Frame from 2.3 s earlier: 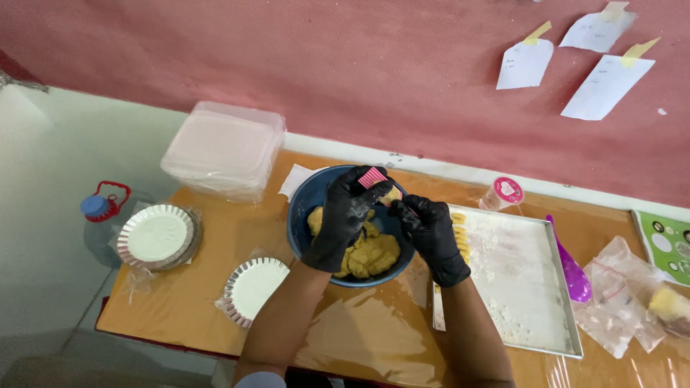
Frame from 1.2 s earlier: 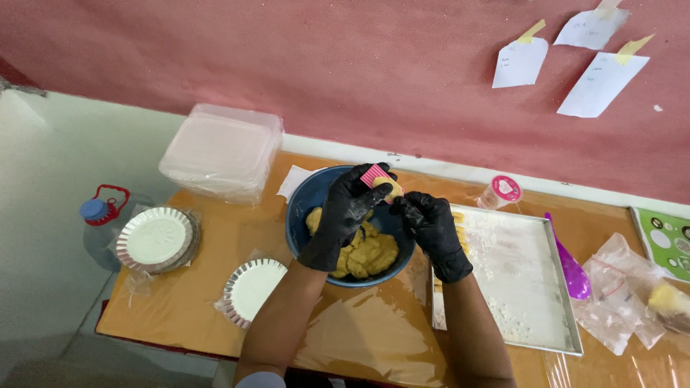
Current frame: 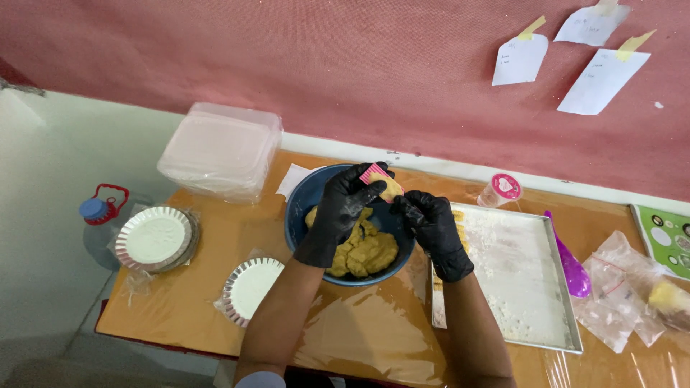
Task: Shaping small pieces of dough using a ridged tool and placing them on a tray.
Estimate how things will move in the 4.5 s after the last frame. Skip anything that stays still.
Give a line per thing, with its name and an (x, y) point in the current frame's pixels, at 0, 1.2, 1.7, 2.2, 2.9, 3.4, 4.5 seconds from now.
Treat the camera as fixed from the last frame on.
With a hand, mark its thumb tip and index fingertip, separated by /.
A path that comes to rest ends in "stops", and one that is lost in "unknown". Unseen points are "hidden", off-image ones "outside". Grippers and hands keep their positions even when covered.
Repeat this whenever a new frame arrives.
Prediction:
small piece of yellow dough: (387, 188) (384, 189) (382, 189) (379, 189) (369, 183) (375, 190) (376, 193)
right hand: (398, 200)/(396, 207) (394, 203)/(393, 207) (394, 206)/(392, 203) (392, 204)/(391, 199) (390, 206)/(392, 195) (387, 206)/(391, 190) (389, 206)/(391, 196)

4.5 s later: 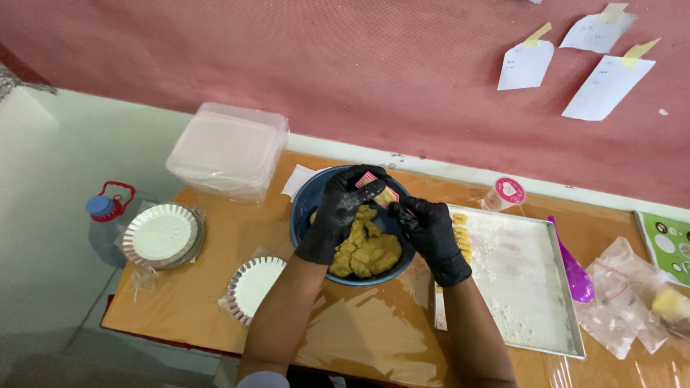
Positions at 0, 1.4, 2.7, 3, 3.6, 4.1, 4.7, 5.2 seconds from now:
pink ridged paddle: (376, 189) (374, 176) (370, 176) (373, 174) (375, 171) (372, 173) (385, 171) (379, 172)
small piece of yellow dough: (382, 195) (371, 173) (366, 173) (371, 171) (373, 169) (370, 172) (382, 169) (378, 170)
left hand: (384, 183)/(382, 170) (379, 171)/(379, 169) (386, 178)/(382, 180) (397, 177)/(392, 181) (390, 185)/(368, 145) (398, 191)/(359, 142) (376, 192)/(369, 151) (382, 179)/(379, 181)
right hand: (394, 207)/(396, 198) (403, 201)/(400, 198) (399, 206)/(390, 203) (404, 205)/(398, 198) (404, 202)/(394, 196) (399, 204)/(391, 200) (412, 199)/(406, 195) (404, 202)/(399, 198)

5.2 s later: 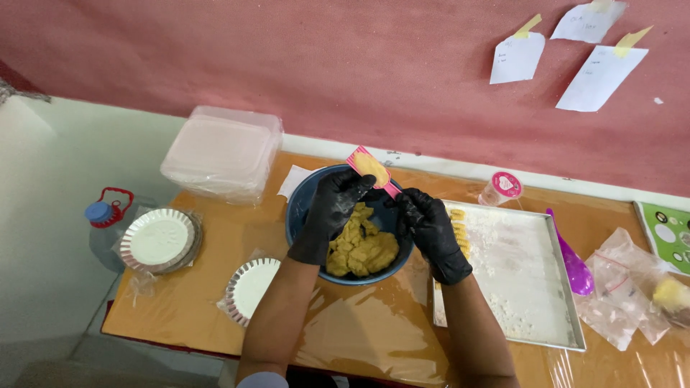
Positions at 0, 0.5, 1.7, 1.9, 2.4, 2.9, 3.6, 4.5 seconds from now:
pink ridged paddle: (372, 170) (372, 167) (365, 174) (365, 174) (364, 175) (362, 174) (361, 175) (357, 176)
small piece of yellow dough: (371, 168) (370, 165) (362, 172) (363, 173) (360, 170) (359, 172) (359, 173) (352, 172)
left hand: (375, 177)/(372, 179) (382, 179)/(364, 151) (380, 183)/(352, 138) (385, 189)/(352, 139) (371, 176)/(348, 138) (376, 187)/(345, 138) (375, 189)/(342, 138) (369, 176)/(337, 137)

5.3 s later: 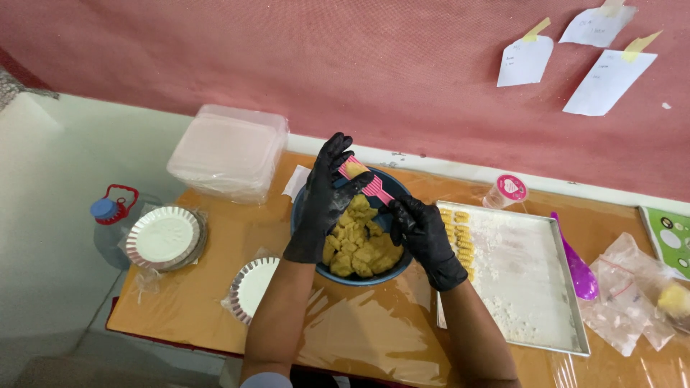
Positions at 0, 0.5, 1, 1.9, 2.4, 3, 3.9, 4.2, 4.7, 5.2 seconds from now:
pink ridged paddle: (363, 178) (365, 184) (366, 181) (382, 181) (502, 272) (493, 293) (486, 296) (503, 286) (504, 291) (494, 290)
small piece of yellow dough: (356, 170) (354, 174) (359, 172) (370, 168) (486, 259) (480, 281) (470, 282) stops
left hand: (369, 178)/(341, 138) (355, 163)/(331, 133) (360, 168)/(332, 135) (333, 156)/(317, 130) (372, 172)/(361, 141) (451, 261)/(465, 248) (443, 258)/(450, 240) (440, 256)/(447, 239) (438, 253)/(445, 233) (423, 243)/(428, 227)
right hand: (396, 210)/(386, 194) (391, 210)/(383, 197) (393, 207)/(385, 199) (413, 204)/(406, 200) (529, 300)/(518, 291) (524, 311)/(513, 311) (525, 313)/(513, 308) (524, 294)/(518, 311) (526, 303)/(520, 317) (525, 306)/(514, 311)

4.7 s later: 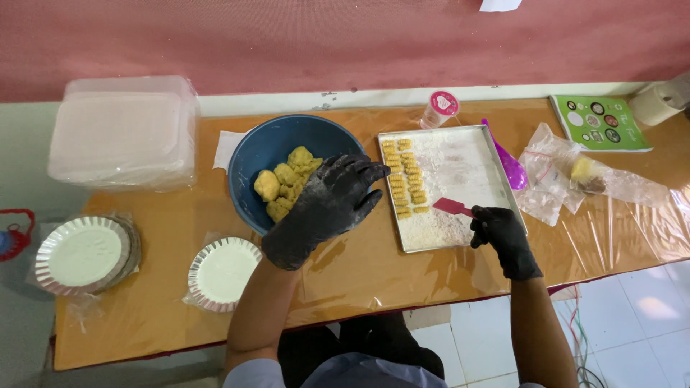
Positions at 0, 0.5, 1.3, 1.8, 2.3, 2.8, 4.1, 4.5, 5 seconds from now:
pink ridged paddle: (452, 206) (442, 208) (220, 106) (226, 99) (239, 103) (274, 122) (281, 124) (273, 123) (260, 122)
left hand: (385, 190)/(387, 169) (368, 185)/(369, 167) (220, 116)/(240, 104) (224, 116)/(239, 105) (259, 110)/(251, 106) (330, 145)/(301, 126) (323, 140)/(312, 134) (313, 141)/(296, 140) (310, 133)/(292, 137)
right hand: (471, 211)/(468, 225) (471, 215)/(463, 221) (306, 176)/(301, 162) (317, 183)/(311, 159) (310, 182)/(306, 167) (346, 143)/(339, 115) (334, 148)/(339, 128) (335, 144)/(343, 126) (337, 143)/(345, 126)

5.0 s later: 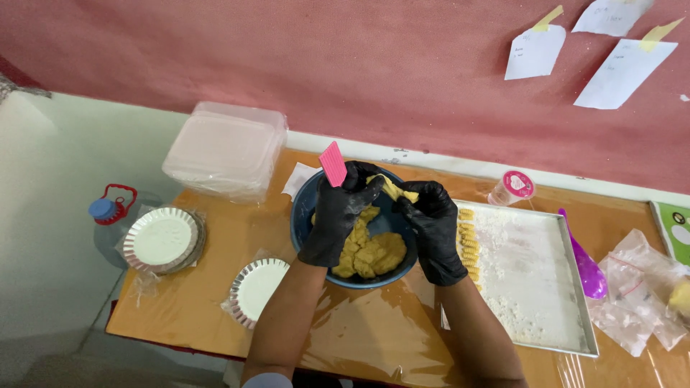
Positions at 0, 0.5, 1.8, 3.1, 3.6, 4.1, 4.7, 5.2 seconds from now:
pink ridged paddle: (333, 166) (335, 165) (317, 163) (359, 166) (382, 170) (399, 186) (399, 189) (398, 192)
small piece of yellow dough: (396, 191) (413, 188) (391, 207) (413, 187) (422, 186) (412, 192) (397, 200) hidden
left hand: (375, 185)/(357, 185) (376, 177)/(355, 187) (349, 168)/(325, 186) (378, 181)/(371, 189) (373, 192)/(378, 183) (388, 202)/(386, 181) (379, 203)/(385, 191) (400, 199)/(393, 181)
right hand: (397, 200)/(409, 187) (411, 194)/(420, 181) (383, 224)/(386, 199) (411, 186)/(409, 181) (414, 189)/(415, 180) (406, 198)/(416, 185) (400, 204)/(399, 191) (405, 202)/(404, 185)

